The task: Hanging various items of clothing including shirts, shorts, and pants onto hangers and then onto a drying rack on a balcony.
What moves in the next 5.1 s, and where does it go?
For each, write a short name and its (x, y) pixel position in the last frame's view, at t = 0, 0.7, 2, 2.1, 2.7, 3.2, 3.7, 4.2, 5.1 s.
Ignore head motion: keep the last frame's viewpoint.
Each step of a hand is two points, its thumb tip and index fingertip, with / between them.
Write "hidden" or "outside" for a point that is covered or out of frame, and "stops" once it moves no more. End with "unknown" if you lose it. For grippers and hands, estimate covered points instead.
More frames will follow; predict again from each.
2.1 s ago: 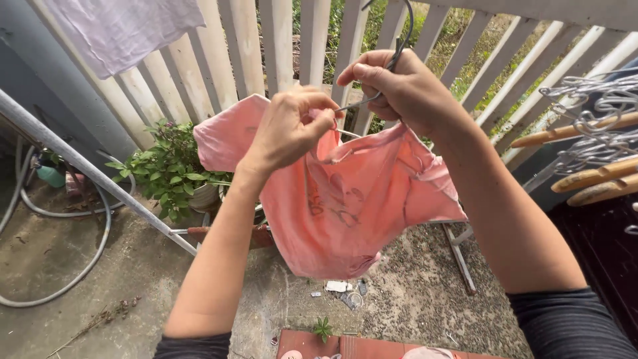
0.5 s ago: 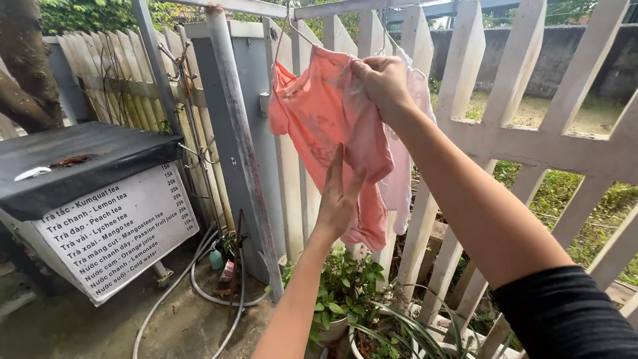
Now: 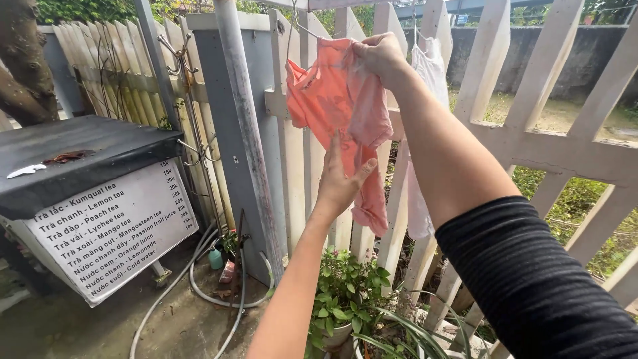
small pink T-shirt: (341, 120) (331, 135) hidden hidden hidden hidden hidden hidden hidden
gray wire hanger: (295, 28) (290, 40) hidden hidden hidden hidden hidden hidden hidden
left hand: (373, 160)/(335, 130) (373, 164)/(338, 140) outside outside unknown
right hand: (349, 45)/(351, 58) (352, 91)/(343, 89) outside outside unknown

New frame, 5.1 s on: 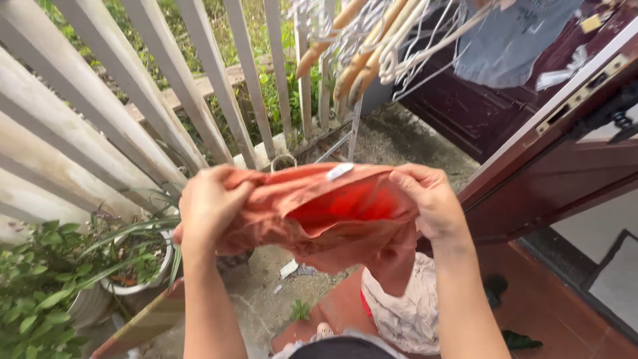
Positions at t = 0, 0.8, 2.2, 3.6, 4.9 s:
orange T-shirt: (319, 219) (353, 193) (237, 190) (175, 234) outside
gray wire hanger: hidden hidden (533, 181) (173, 159) hidden
left hand: (257, 189)/(250, 177) (302, 131)/(309, 148) (271, 72)/(217, 111) (15, 174)/(12, 216) unknown
right hand: (390, 174)/(383, 177) (455, 9)/(438, 23) (544, 179)/(530, 144) (161, 160)/(169, 179) outside

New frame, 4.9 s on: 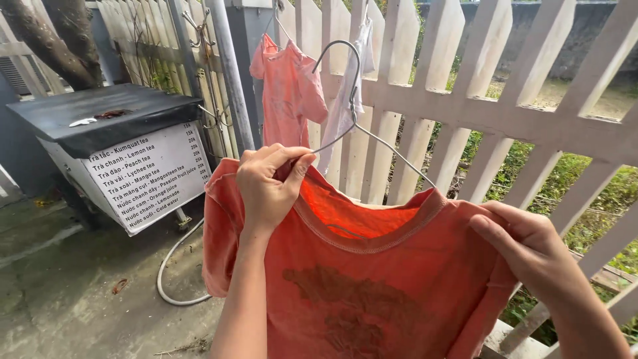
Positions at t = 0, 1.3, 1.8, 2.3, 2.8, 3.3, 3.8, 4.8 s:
orange T-shirt: (359, 284) (228, 109) hidden hidden hidden hidden hidden hidden
left hand: (310, 154)/(311, 158) (276, 122)/(271, 115) (448, 314)/(453, 311) outside outside outside outside outside
right hand: (475, 219)/(464, 228) (294, 87)/(292, 84) (479, 344)/(468, 335) outside outside outside outside outside

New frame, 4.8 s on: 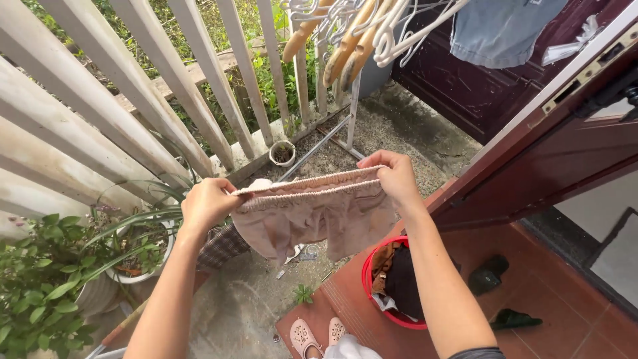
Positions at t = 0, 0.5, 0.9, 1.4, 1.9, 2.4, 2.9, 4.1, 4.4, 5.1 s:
beige pleated skirt: (314, 214) (307, 203) (280, 196) (294, 204) (304, 163) (310, 189) (307, 180) (295, 181) (263, 184) (228, 218)
white plastic hanger: hidden hidden outside outside outside (513, 91) (523, 129) outside (432, 184) (223, 170)
left hand: (247, 198)/(240, 199) (268, 158)/(271, 144) (266, 158)/(287, 128) (267, 145)/(298, 116) (304, 90)/(325, 21) (309, 102)/(342, 33) (306, 111)/(353, 50) (293, 91)/(321, 53) (234, 79)/(260, 48) (105, 172)/(105, 154)
right hand: (381, 178)/(360, 166) (359, 168)/(350, 164) outside outside outside (498, 147)/(493, 153) (517, 171)/(504, 165) outside/(594, 165) (417, 179)/(381, 171) (223, 180)/(252, 187)

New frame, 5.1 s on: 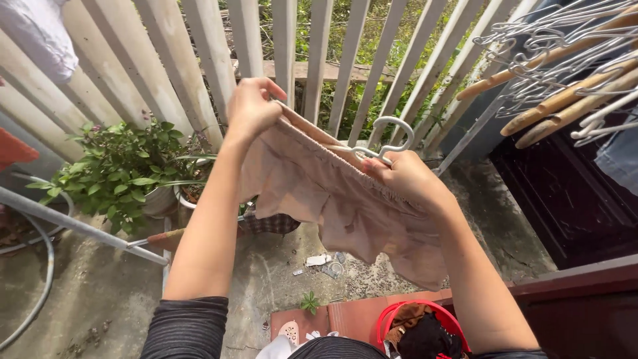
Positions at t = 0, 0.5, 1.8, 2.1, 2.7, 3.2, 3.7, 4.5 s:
beige pleated skirt: (339, 194) (312, 182) outside hidden outside hidden hidden hidden
white plastic hanger: (369, 155) (297, 128) hidden hidden hidden hidden hidden hidden
black shorts with red stripes: (429, 337) (429, 337) (429, 337) (429, 337) (429, 337) (429, 337) (429, 337) (454, 341)
left hand: (276, 114)/(284, 101) (250, 143)/(268, 128) unknown
right hand: (366, 162)/(381, 179) (308, 139)/(320, 152) outside unknown

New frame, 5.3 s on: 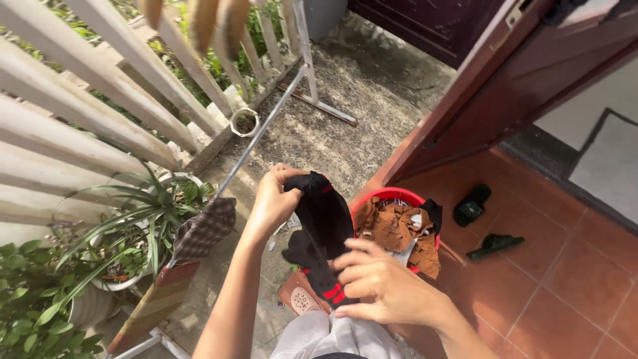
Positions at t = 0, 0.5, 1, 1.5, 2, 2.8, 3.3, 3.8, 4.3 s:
black shorts with red stripes: (321, 234) (260, 187) (245, 221) (204, 242) (184, 238) (240, 195) (224, 169) (250, 184) (320, 130)
white plastic hanger: hidden hidden outside outside outside outside outside (504, 88) outside
left hand: (292, 195)/(311, 178) (159, 203)/(192, 165) (142, 176)/(146, 156) (194, 179)/(179, 137) (158, 139)/(136, 122) (205, 51)/outside (209, 46)/outside (286, 30)/outside (320, 1)/outside
right hand: (335, 311)/(359, 304) (313, 164)/(321, 140) (290, 198)/(300, 191) outside outside outside (505, 52)/(490, 47) (469, 172)/(449, 166) (543, 167)/(520, 150)

